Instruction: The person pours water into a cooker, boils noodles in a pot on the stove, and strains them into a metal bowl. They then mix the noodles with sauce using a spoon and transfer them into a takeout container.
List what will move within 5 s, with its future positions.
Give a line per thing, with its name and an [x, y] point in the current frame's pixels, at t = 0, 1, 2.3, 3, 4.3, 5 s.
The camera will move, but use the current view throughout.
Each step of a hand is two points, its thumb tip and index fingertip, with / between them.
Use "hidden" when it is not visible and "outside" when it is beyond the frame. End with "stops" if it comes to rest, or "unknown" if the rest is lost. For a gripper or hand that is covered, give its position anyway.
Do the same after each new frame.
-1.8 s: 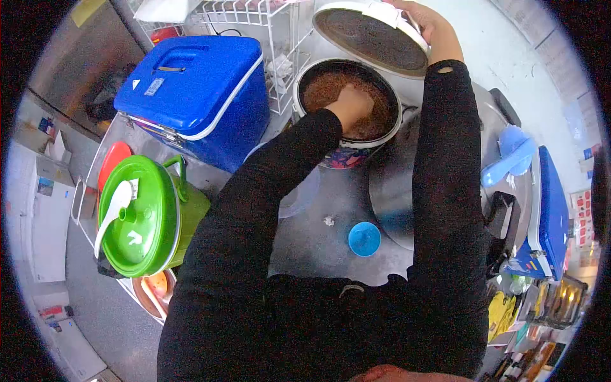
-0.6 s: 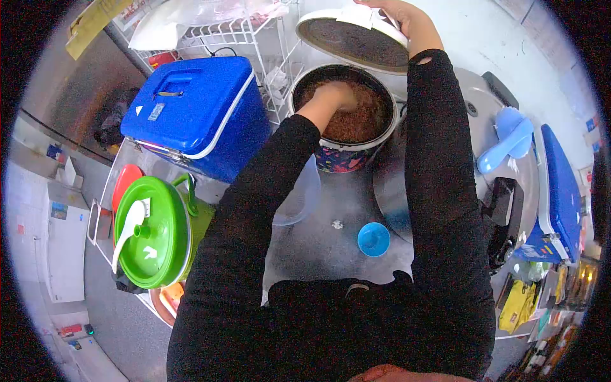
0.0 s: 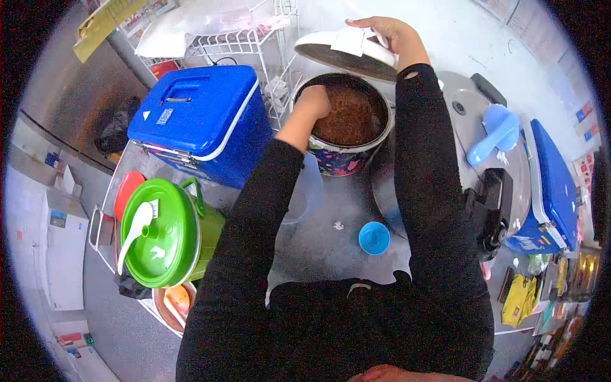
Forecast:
white rice cooker lid: [347, 54] [342, 109] hidden hidden hidden hidden
power plug with black cord: hidden hidden [494, 204] [493, 182] hidden [488, 117]
left hand: [322, 109]/[323, 104] [319, 140]/[314, 126] [512, 227]/[513, 196] [511, 226]/[517, 196] [501, 243]/[502, 206] [507, 244]/[498, 205]
right hand: [347, 26]/[354, 30] [365, 120]/[373, 126] [499, 271]/[499, 268] [506, 190]/[500, 185] [486, 146]/[484, 143] [488, 125]/[488, 124]

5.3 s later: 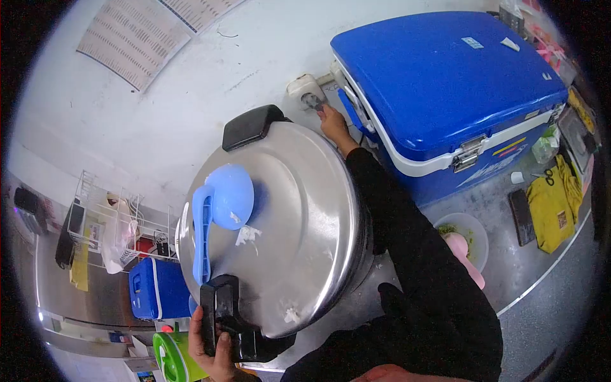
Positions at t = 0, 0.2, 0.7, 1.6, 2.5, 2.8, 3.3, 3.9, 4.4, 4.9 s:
left hand: [227, 336]/[196, 308] [226, 335]/[195, 308] [227, 337]/[195, 309] [224, 336]/[200, 311] [241, 369]/[186, 333] [223, 358]/[196, 341] [186, 327]/[176, 315] [233, 343]/[231, 329] outside/[365, 379] outside
right hand: [318, 110]/[320, 108] [315, 110]/[317, 108] [314, 111]/[308, 96] [304, 105]/[315, 99] [257, 323]/[255, 307] [240, 271]/[245, 253] [247, 252]/[249, 236] [289, 364]/[285, 349] outside unknown

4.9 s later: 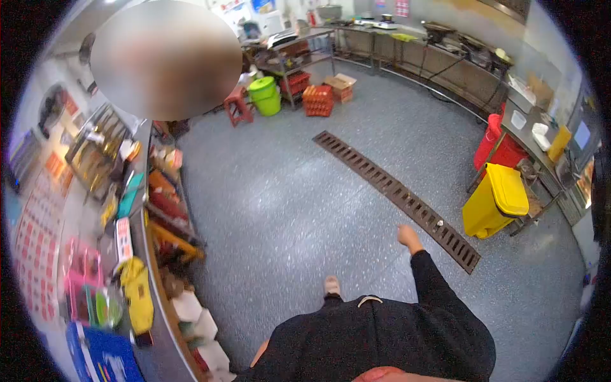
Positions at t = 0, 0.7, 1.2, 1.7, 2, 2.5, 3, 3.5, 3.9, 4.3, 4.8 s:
left hand: [283, 340]/[280, 334] [326, 147]/[326, 151] [351, 69]/[348, 71] [367, 34]/[367, 34] [358, 31]/[357, 31] [366, 21]/[366, 21] [378, 24]/[378, 23] [379, 24]/[379, 25] [369, 18]/[370, 19] [362, 19]/[363, 20] [361, 19]/[362, 21]
right hand: [398, 237]/[397, 232] [430, 188]/[430, 190] [399, 51]/[400, 52] [394, 45]/[396, 46] [380, 22]/[381, 23] [380, 13]/[382, 15] [382, 14]/[382, 15] stops

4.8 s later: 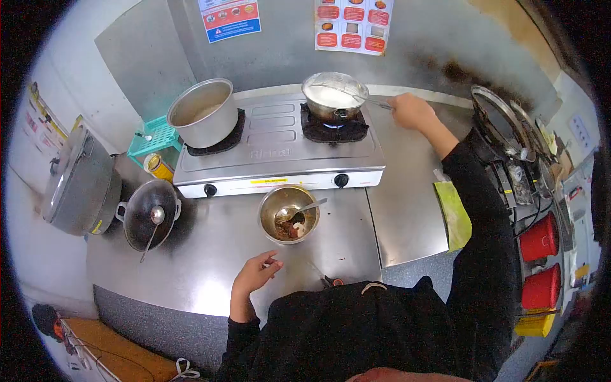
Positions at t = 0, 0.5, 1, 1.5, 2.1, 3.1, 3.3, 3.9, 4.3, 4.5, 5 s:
long-handled wire mesh strainer: [335, 90] [335, 90] [342, 82] [331, 81] [332, 89] [338, 80] [339, 79] [349, 75] [344, 74] [344, 70] [341, 90]
left hand: [282, 264]/[277, 252] [279, 265]/[274, 254] [274, 268]/[267, 256] [273, 266]/[266, 255] [273, 266]/[265, 256] [278, 276]/[266, 266] [280, 280]/[267, 270] unknown
right hand: [399, 112]/[396, 106] [398, 98]/[405, 104] [400, 109]/[398, 107] [402, 124]/[400, 110] [394, 118]/[390, 111] [415, 131]/[407, 113] [415, 133]/[408, 116] [416, 128]/[408, 110] [413, 121]/[408, 106] [407, 111]/[405, 104] [395, 109]/[400, 115]

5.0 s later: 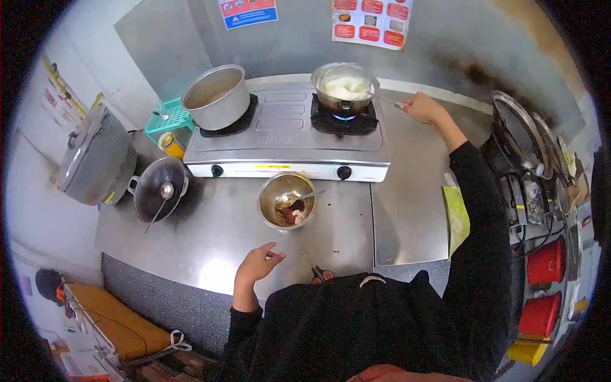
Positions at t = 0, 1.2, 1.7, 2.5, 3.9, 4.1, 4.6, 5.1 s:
long-handled wire mesh strainer: [345, 82] [341, 64] [344, 73] [358, 74] [343, 63] [351, 62] [353, 65] [356, 60]
left hand: [283, 256]/[273, 244] [284, 251]/[275, 239] [285, 251]/[275, 240] [300, 250]/[291, 238] [343, 171]/[352, 178] stops
right hand: [400, 105]/[406, 111] [417, 115]/[417, 102] [418, 107]/[415, 94] [412, 98]/[412, 105] [408, 119]/[408, 115] [405, 116]/[402, 121] [400, 120]/[396, 131] [399, 115]/[395, 128]

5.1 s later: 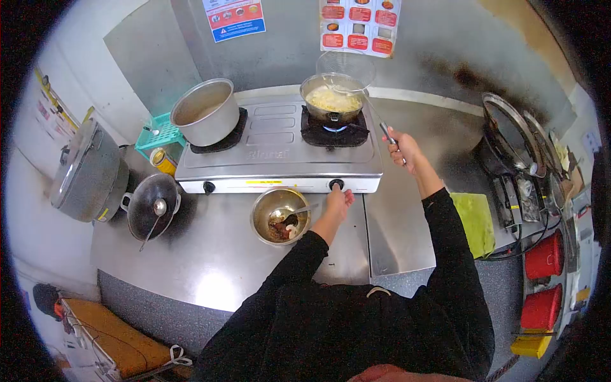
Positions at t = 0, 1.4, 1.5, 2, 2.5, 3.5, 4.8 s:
long-handled wire mesh strainer: [345, 72] [333, 96] [334, 96] [333, 95] [335, 98] [335, 98] [334, 87]
left hand: [335, 182]/[343, 187] [351, 222]/[357, 225] [341, 233]/[348, 235] [196, 261]/[196, 258] [198, 263]/[199, 262] [206, 266]/[191, 267] [208, 269]/[194, 267]
right hand: [390, 126]/[386, 139] [387, 131]/[394, 135] [388, 132]/[394, 137] [390, 131]/[396, 134] [397, 121]/[403, 129] [394, 127]/[398, 133] [399, 112]/[411, 114]

